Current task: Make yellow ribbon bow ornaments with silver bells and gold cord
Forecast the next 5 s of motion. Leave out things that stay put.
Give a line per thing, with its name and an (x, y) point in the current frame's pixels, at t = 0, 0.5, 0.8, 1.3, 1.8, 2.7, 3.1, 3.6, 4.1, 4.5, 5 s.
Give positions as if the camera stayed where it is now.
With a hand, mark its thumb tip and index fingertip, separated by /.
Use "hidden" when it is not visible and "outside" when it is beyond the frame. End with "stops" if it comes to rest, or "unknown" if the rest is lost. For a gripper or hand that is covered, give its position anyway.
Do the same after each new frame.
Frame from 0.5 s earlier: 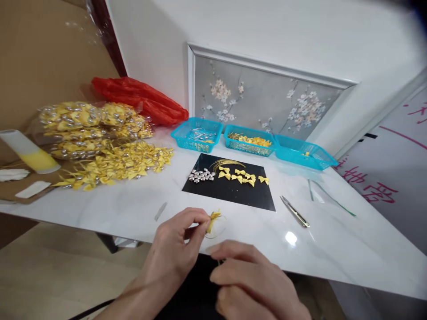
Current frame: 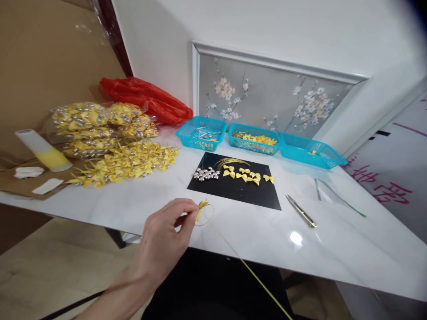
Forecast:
yellow ribbon bow with silver bell and gold loop: (202, 210) (222, 236) (225, 231) (225, 232) (224, 219) (230, 234) (229, 235) (229, 232) (227, 233) (225, 229) (232, 233)
thin yellow thread: (225, 259) (226, 263) (226, 266) (227, 263) (234, 249) hidden hidden hidden hidden hidden (254, 242)
left hand: (196, 211)/(200, 215) (218, 231)/(219, 240) (217, 221)/(222, 217) (216, 219)/(227, 225) (219, 222)/(222, 212) (229, 237)/(229, 233) (226, 236)/(231, 232) (229, 237)/(231, 227) (226, 235)/(226, 233) (223, 230)/(224, 228) (227, 234)/(227, 230)

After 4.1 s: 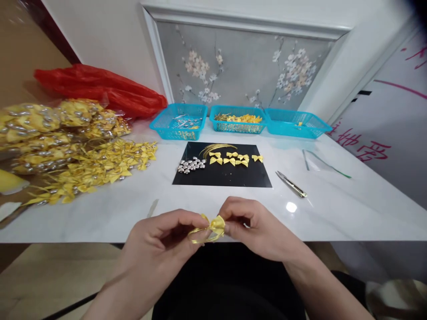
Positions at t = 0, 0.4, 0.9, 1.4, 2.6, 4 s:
yellow ribbon bow with silver bell and gold loop: (211, 228) (207, 225) (216, 228) (221, 229) (218, 223) (216, 210)
thin yellow thread: hidden hidden (236, 235) hidden hidden (223, 220)
left hand: (210, 231)/(209, 229) (207, 226)/(208, 224) (210, 231)/(210, 226) (210, 235)/(215, 235) (202, 229)/(219, 239) (218, 226)/(218, 229)
right hand: (220, 225)/(220, 233) (229, 234)/(226, 263) (249, 229)/(235, 237) (230, 232)/(221, 225) (235, 231)/(238, 248) (210, 277)/(184, 273)

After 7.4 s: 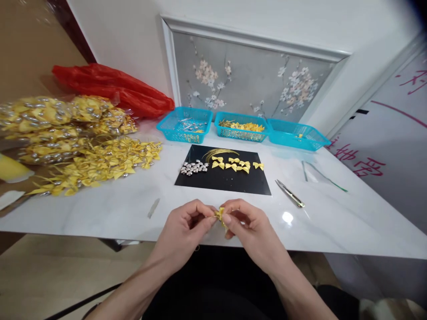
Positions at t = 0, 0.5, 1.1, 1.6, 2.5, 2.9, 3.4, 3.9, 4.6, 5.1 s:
yellow ribbon bow with silver bell and gold loop: (220, 216) (227, 202) (233, 219) (236, 235) (220, 214) (222, 216) (225, 221) (229, 239) (225, 238) (222, 258)
thin yellow thread: (226, 240) (230, 235) (209, 213) (218, 223) (196, 229) (207, 221) (212, 219) hidden hidden (251, 217)
left hand: (218, 215)/(215, 222) (235, 242)/(231, 266) (192, 185)/(193, 189) (204, 222)/(194, 225) (183, 203)/(167, 231) (201, 230)/(194, 231) (202, 195)/(190, 218) (236, 240)/(229, 248) (232, 236)/(225, 247) (229, 254)/(220, 264)
right hand: (222, 214)/(223, 220) (234, 202)/(227, 209) (237, 220)/(236, 228) (237, 231)/(240, 240) (244, 197)/(246, 209) (245, 192)/(247, 203) (246, 209)/(248, 220) (240, 218)/(237, 231) (235, 212)/(232, 227) (279, 171)/(282, 177)

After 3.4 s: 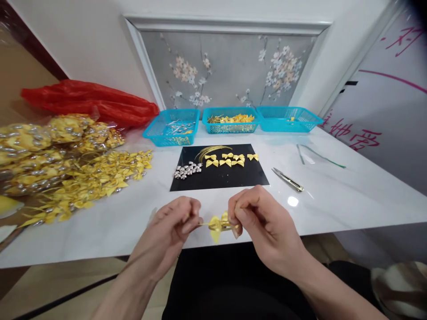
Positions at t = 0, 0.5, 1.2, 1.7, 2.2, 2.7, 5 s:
yellow ribbon bow with silver bell and gold loop: (219, 225) (225, 243) (222, 242) (224, 261) (209, 242) (207, 254) (233, 264)
thin yellow thread: (205, 225) hidden hidden (242, 218) (253, 242) hidden (268, 236)
left hand: (193, 201)/(185, 226) (234, 241)/(228, 251) (230, 238)/(224, 250) (230, 256)/(223, 267) (212, 235)/(213, 239) (217, 248)/(212, 223) (222, 255)/(237, 262)
right hand: (238, 208)/(241, 221) (233, 219)/(231, 234) (228, 213)/(226, 230) (265, 164)/(268, 170) (288, 190)/(293, 172) (231, 247)/(217, 269) (313, 184)/(296, 167)

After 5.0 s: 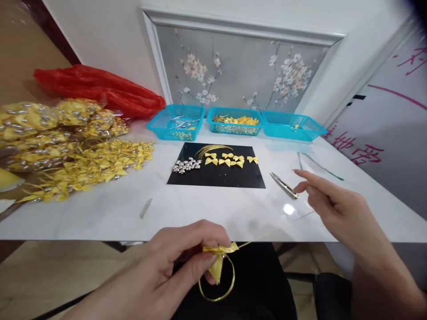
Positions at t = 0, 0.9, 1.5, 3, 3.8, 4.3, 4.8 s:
yellow ribbon bow with silver bell and gold loop: (218, 260) (210, 240) (211, 241) (209, 234) (206, 227) (204, 227) (209, 227)
metal thread snips: (284, 186) (284, 186) (284, 186) (276, 179) (230, 241) (222, 229) (224, 227)
thin yellow thread: (257, 238) (223, 289) (224, 237) hidden hidden hidden hidden
right hand: (307, 192)/(293, 174) (218, 253)/(219, 270) (230, 237)/(226, 254) (270, 188)/(265, 190) (240, 253)/(225, 256) (231, 237)/(217, 241) (226, 235)/(220, 250)

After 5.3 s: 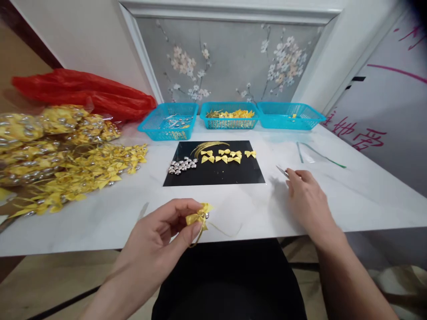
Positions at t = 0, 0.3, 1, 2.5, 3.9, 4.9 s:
yellow ribbon bow with silver bell and gold loop: (199, 219) (211, 220) (207, 232) (210, 230) (212, 242) (210, 232)
metal thread snips: (285, 173) (291, 184) stops
left hand: (201, 223)/(201, 211) (209, 223)/(216, 212) (212, 232)/(214, 221) (212, 228)/(207, 235) (214, 242)/(211, 236) (208, 233)/(207, 226)
right hand: (289, 181)/(280, 173) (260, 200)/(254, 186) (230, 225)/(218, 229) (224, 227)/(218, 238) (215, 251)/(211, 225) (227, 231)/(221, 216)

